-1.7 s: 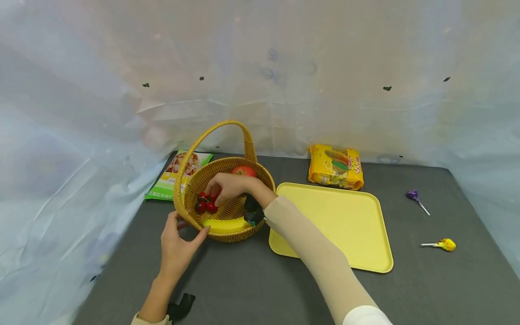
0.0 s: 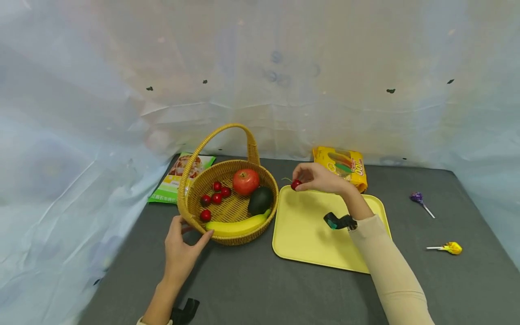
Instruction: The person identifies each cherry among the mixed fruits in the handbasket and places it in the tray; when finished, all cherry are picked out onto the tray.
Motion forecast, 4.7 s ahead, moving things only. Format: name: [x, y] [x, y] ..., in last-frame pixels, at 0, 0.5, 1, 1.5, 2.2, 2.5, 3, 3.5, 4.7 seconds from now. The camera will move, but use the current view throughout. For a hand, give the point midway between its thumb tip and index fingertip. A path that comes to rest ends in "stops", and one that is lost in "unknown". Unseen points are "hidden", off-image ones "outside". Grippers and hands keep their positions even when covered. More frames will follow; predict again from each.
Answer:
red cherry: [296, 185] [298, 194] stops
red cherry: [206, 216] [206, 216] [206, 216] [206, 216] [206, 216] [204, 217] [203, 219] [223, 200] [328, 200]
right hand: [289, 187] [291, 198] [290, 200] [288, 199] [204, 202] [194, 215] [198, 222] [215, 205] [322, 202]

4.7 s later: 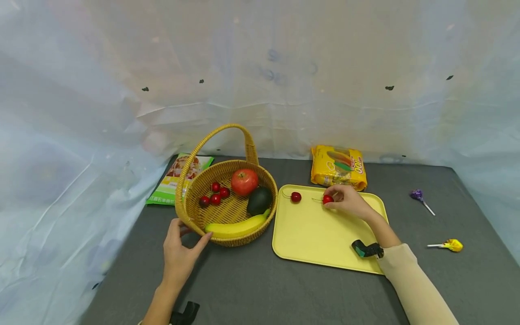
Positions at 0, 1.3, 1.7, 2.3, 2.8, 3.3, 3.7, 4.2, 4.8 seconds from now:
red cherry: [204, 201] [204, 201] [204, 201] [203, 210] [231, 198] [264, 184] [344, 189] [354, 201] [356, 203]
right hand: [322, 201] [230, 183] [198, 197] [196, 212] [198, 224] [254, 189] [336, 189] [350, 201] [352, 201]

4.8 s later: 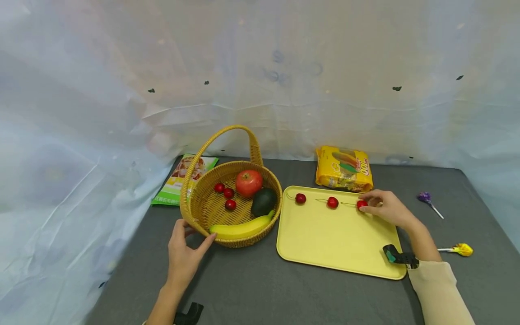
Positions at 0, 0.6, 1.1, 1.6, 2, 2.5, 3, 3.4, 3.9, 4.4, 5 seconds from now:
red cherry: [230, 205] [230, 205] [231, 212] [232, 218] [232, 221] [235, 201] [293, 192] [308, 210] [305, 221] [306, 229] [305, 230]
right hand: [357, 203] [248, 184] [213, 204] [219, 220] [225, 224] [228, 204] [285, 192] [300, 211] [297, 222] [298, 231] [263, 196]

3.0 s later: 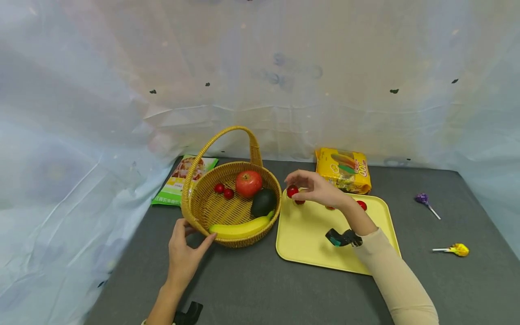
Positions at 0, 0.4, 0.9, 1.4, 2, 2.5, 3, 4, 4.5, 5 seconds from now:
red cherry: [292, 191] [307, 209] [304, 221] [305, 228] stops
red cherry: [228, 193] [228, 193] [228, 193] [228, 193] [228, 193] [223, 199] [217, 205] [245, 196] [328, 221] [339, 231]
right hand: [285, 192] [299, 210] [297, 222] [297, 230] [263, 196] [207, 190] [207, 205] [239, 204] [320, 222] [332, 234]

